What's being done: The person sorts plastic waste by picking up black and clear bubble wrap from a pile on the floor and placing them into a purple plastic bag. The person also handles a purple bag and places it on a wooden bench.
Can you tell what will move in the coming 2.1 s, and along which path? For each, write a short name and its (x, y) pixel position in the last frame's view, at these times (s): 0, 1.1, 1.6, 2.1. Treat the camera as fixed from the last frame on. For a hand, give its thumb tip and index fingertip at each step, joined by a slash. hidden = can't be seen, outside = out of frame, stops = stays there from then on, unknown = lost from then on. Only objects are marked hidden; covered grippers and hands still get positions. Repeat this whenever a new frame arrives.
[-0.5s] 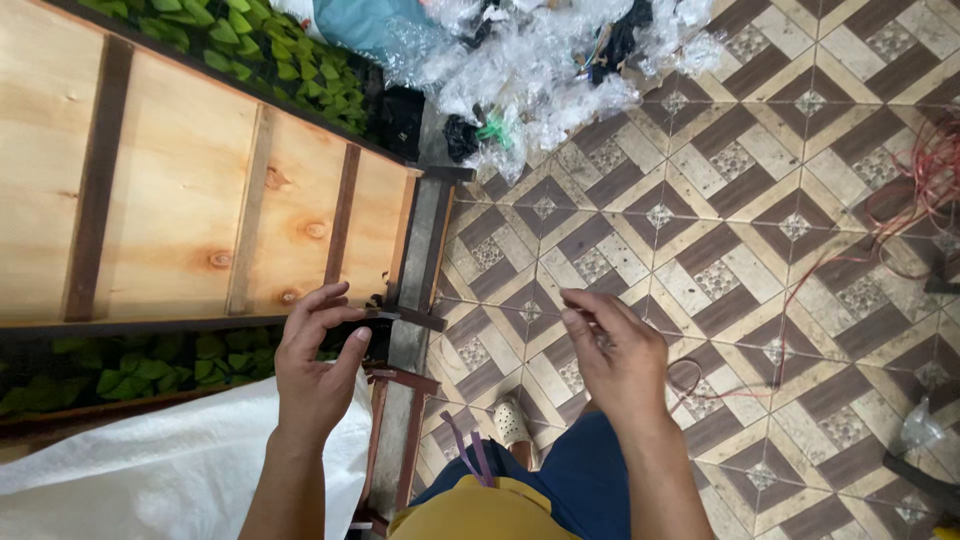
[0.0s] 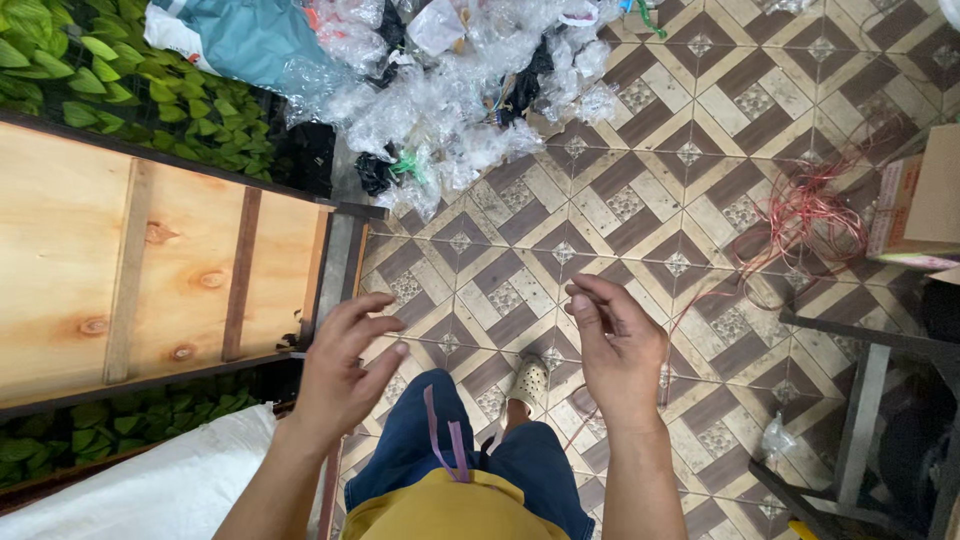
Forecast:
left hand: (399, 346)/(394, 324) (314, 94)/(302, 69) (418, 64)/(410, 47) (435, 14)/outside
right hand: (575, 297)/(577, 278) (569, 63)/(583, 33) outside outside

